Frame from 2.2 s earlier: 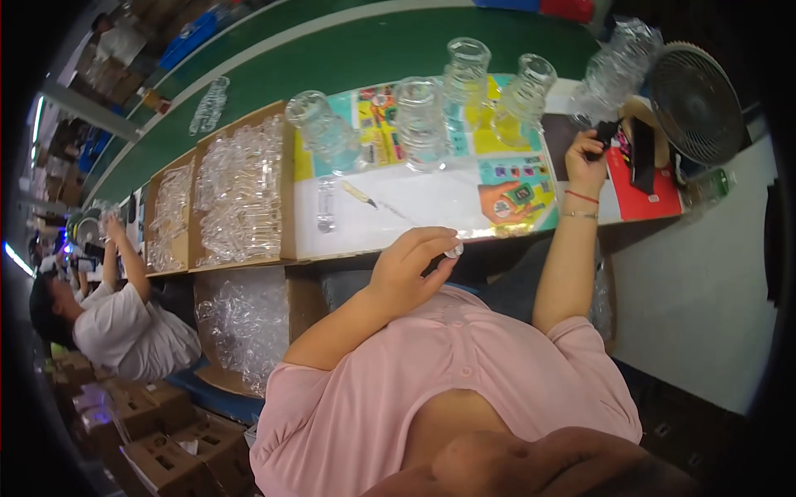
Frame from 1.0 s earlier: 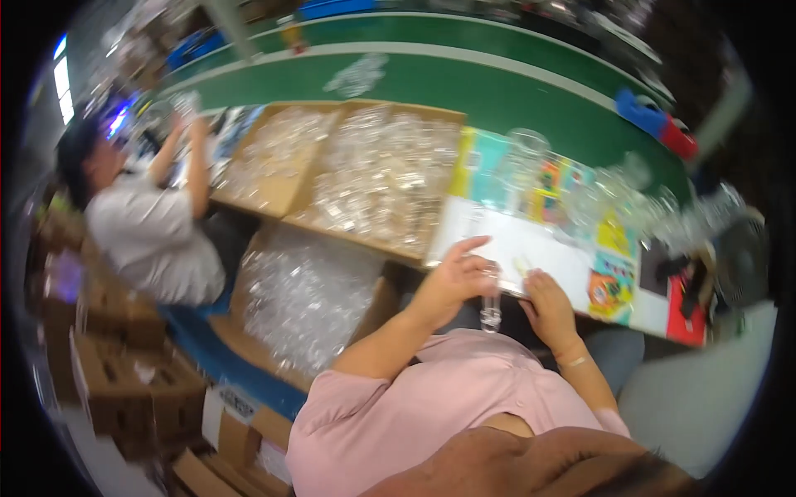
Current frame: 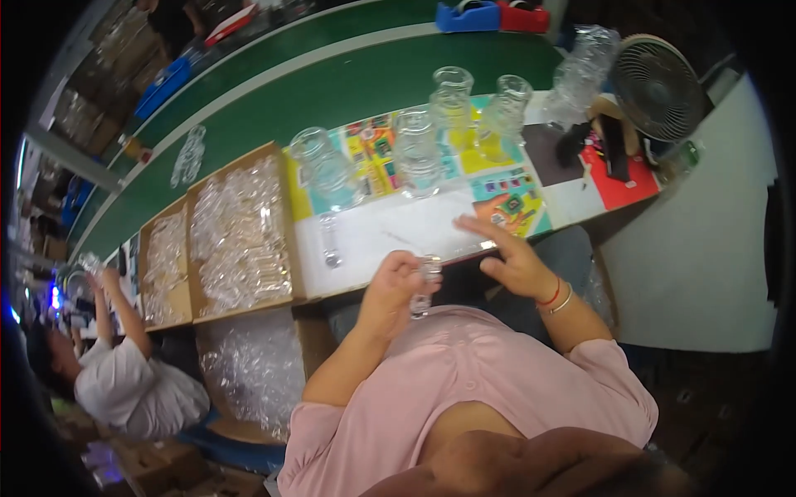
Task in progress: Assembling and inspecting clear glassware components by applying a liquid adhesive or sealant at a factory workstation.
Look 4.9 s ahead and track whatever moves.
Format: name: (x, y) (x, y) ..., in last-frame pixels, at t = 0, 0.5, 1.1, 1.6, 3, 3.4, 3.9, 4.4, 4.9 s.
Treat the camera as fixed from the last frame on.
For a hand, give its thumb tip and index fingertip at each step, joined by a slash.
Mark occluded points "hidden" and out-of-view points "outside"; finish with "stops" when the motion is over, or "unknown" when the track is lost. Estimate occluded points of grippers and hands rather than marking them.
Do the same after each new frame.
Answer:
large ribbed glass body: (325, 170) (327, 164) (426, 265) (430, 271) (391, 260) (384, 270) (252, 322) (292, 314) (368, 313)
small clear glass arm: (424, 286) (479, 266) (490, 276) (491, 288) (429, 267) (353, 321) (349, 330) (346, 340) (341, 352)
small clear glass arm: (331, 241) (331, 241) (331, 241) (331, 241) (331, 241) (331, 241) (331, 241) (380, 267) (451, 308)
left hand: (416, 277)/(416, 262) (344, 190)/(295, 155) (440, 331)/(387, 256) (448, 329)/(405, 261) (419, 311)/(376, 241) (398, 339)/(323, 278) (253, 344)/(265, 301) (309, 345)/(303, 297) (382, 359)/(363, 290)
right hand: (483, 262)/(473, 220) (490, 245)/(475, 223) (496, 272)/(475, 241) (485, 292)/(477, 260) (478, 216)/(449, 196) (445, 323)/(405, 270) (343, 220)/(317, 217) (395, 277)/(381, 255) (457, 326)/(440, 276)

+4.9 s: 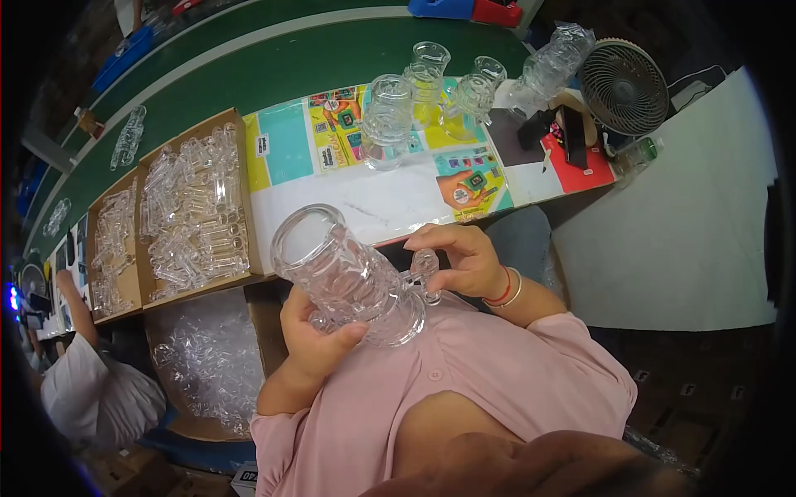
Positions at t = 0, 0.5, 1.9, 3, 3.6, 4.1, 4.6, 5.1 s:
large ribbed glass body: (348, 276) (373, 266) (406, 242) (356, 43) (330, 49) stops
small clear glass arm: (322, 321) (345, 306) (380, 284) (333, 49) (309, 58) stops
small clear glass arm: (427, 275) (436, 276) (458, 276) (380, 50) (356, 50) stops
left hand: (361, 330)/(331, 258) (385, 311)/(359, 250) (396, 306)/(389, 275) (328, 68)/(315, 45) (175, 245)/(158, 236) (147, 239)/(140, 233) (128, 251)/(117, 251) (233, 225)/(247, 214)
right hand: (433, 294)/(413, 243) (436, 299)/(424, 244) (447, 196)/(397, 208) (414, 239)/(405, 216) (411, 234)/(403, 221) (413, 228)/(406, 219) (411, 229)/(405, 224) (440, 213)/(436, 207)

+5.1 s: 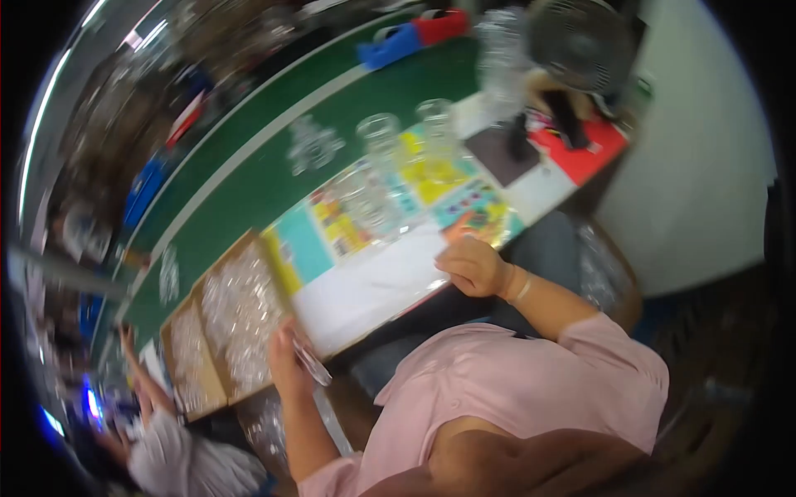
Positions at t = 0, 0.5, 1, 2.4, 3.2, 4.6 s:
black glue bottle: (516, 137) (529, 136) (526, 134) (520, 221) (499, 203) (479, 258)
small clear glass arm: (310, 360) (375, 318) (384, 290) (417, 294) (416, 286) (421, 285)
left hand: (281, 330)/(291, 317) (352, 300)/(346, 278) (376, 292)/(374, 268) (414, 314)/(390, 298) (416, 313)/(387, 301) (427, 318)/(397, 309)
right hand: (456, 266)/(447, 264) (532, 147)/(547, 123) (516, 152)/(517, 127) (532, 254)/(543, 202) (532, 177)/(500, 174) (495, 259)/(471, 232)

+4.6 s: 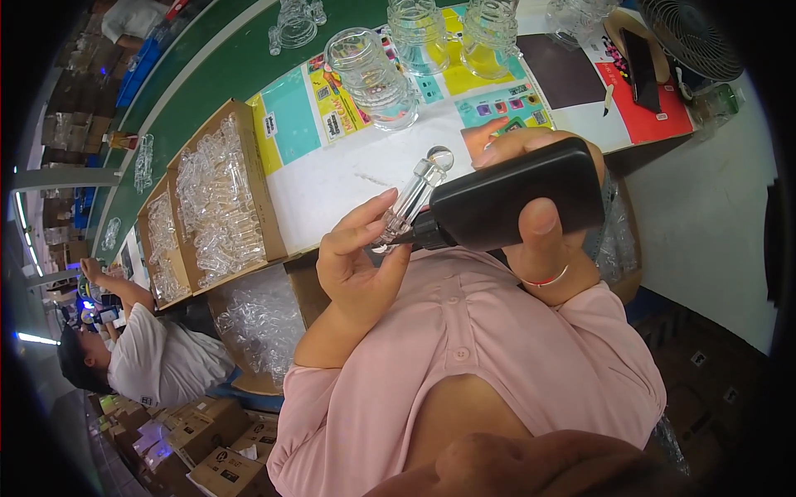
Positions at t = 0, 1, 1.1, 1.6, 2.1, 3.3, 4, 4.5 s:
black glue bottle: (510, 199) (508, 275) (512, 284) (490, 298) (499, 283) (523, 105) (520, 110) (528, 111)
small clear glass arm: (413, 199) (386, 234) (390, 234) (386, 234) (396, 233) (337, 128) stops
small clear glass arm: hidden hidden hidden hidden hidden hidden (185, 164) (394, 156)
left hand: (412, 243)/(374, 227) (404, 250)/(372, 209) (401, 258)/(370, 208) (399, 260)/(367, 217) (400, 254)/(358, 231) (343, 114)/(330, 101) (198, 164)/(186, 162) (380, 183)/(359, 156)
right hand: (537, 214)/(507, 152) (500, 323)/(562, 251) (503, 329)/(570, 261) (493, 347)/(542, 302) (502, 329)/(560, 264) (544, 80)/(515, 80) (537, 83)/(505, 91) (550, 83)/(515, 81)

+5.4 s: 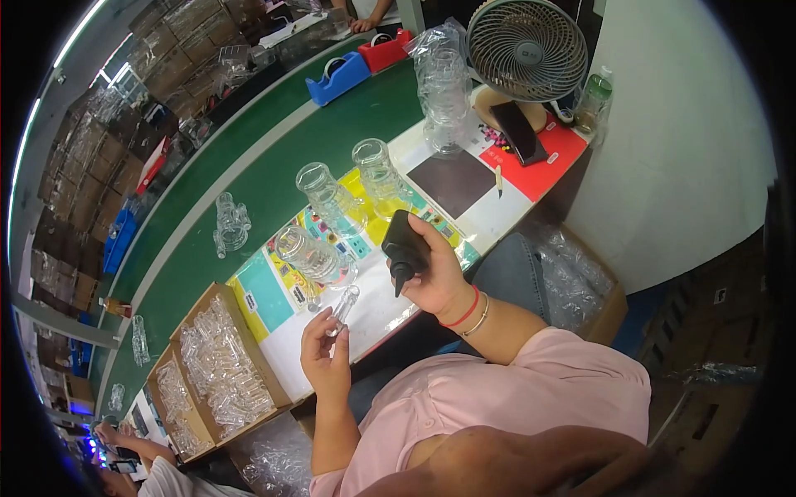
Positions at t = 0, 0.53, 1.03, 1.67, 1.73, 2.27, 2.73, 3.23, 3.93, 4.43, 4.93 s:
black glue bottle: (404, 248) (407, 253) (409, 256) (418, 298) (415, 302) (416, 307) (417, 301) (422, 341) (434, 357) (423, 368) (426, 363)
small clear glass arm: (341, 311) (358, 315) (365, 307) (373, 309) (369, 310) (366, 310) (369, 317) (358, 325) (356, 353) (370, 348) (360, 344)
left hand: (343, 332)/(333, 320) (346, 341)/(335, 333) (356, 332)/(335, 315) (373, 345)/(348, 329) (372, 346)/(346, 331) (372, 348)/(341, 334) (371, 353)/(343, 338) (363, 354)/(341, 337) (359, 368)/(345, 333) (363, 364)/(337, 338) (363, 363)/(335, 344)
right hand: (415, 220)/(401, 228) (415, 224)/(404, 232) (422, 221)/(407, 235) (437, 299)/(429, 254) (435, 318)/(426, 266) (429, 330)/(430, 277) (432, 315)/(424, 284) (435, 381)/(439, 322) (456, 394)/(461, 339) (428, 376)/(451, 360) (447, 400)/(450, 350)

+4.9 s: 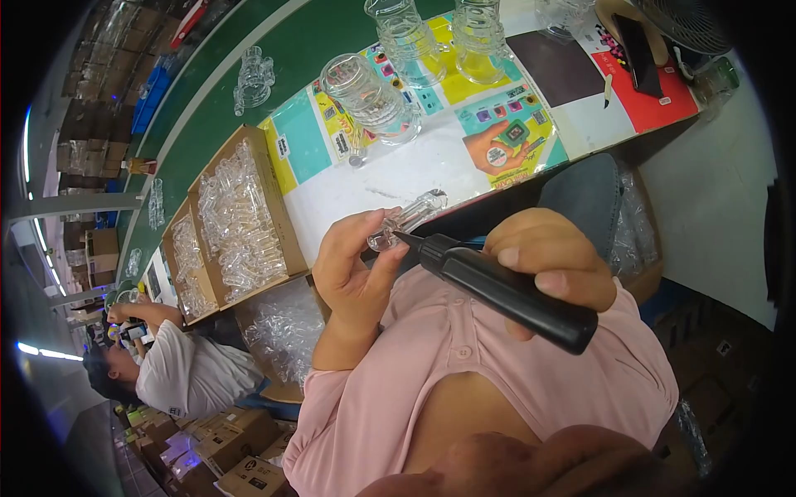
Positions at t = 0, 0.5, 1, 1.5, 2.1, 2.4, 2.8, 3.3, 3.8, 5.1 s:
black glue bottle: (510, 292) (519, 152) (560, 48) (579, 56) (599, 57) stops
large ribbed glass body: (369, 98) (369, 98) (369, 98) (369, 98) (369, 98) (369, 98) (371, 102) (414, 138) (357, 164) (388, 172)
small clear glass arm: (408, 219) (404, 218) (439, 176) (450, 187) (424, 201) (432, 192) (470, 119) (474, 115) (483, 150) (516, 181)
left hand: (405, 244)/(376, 213) (407, 234)/(381, 203) (425, 187)/(401, 162) (437, 177)/(418, 152) (400, 186)/(416, 154) (412, 173)/(403, 140) (399, 131)/(342, 98) (439, 180)/(400, 127) (407, 243)/(369, 163) (416, 205)/(463, 152)
right hand: (508, 342)/(546, 282) (549, 129)/(507, 116) (566, 48)/(555, 46) (587, 69)/(563, 56) (462, 169)/(421, 135) (448, 175)/(417, 143) (477, 85)/(463, 84) (475, 89)/(456, 90) (501, 105)/(456, 94) (537, 139)/(501, 126)

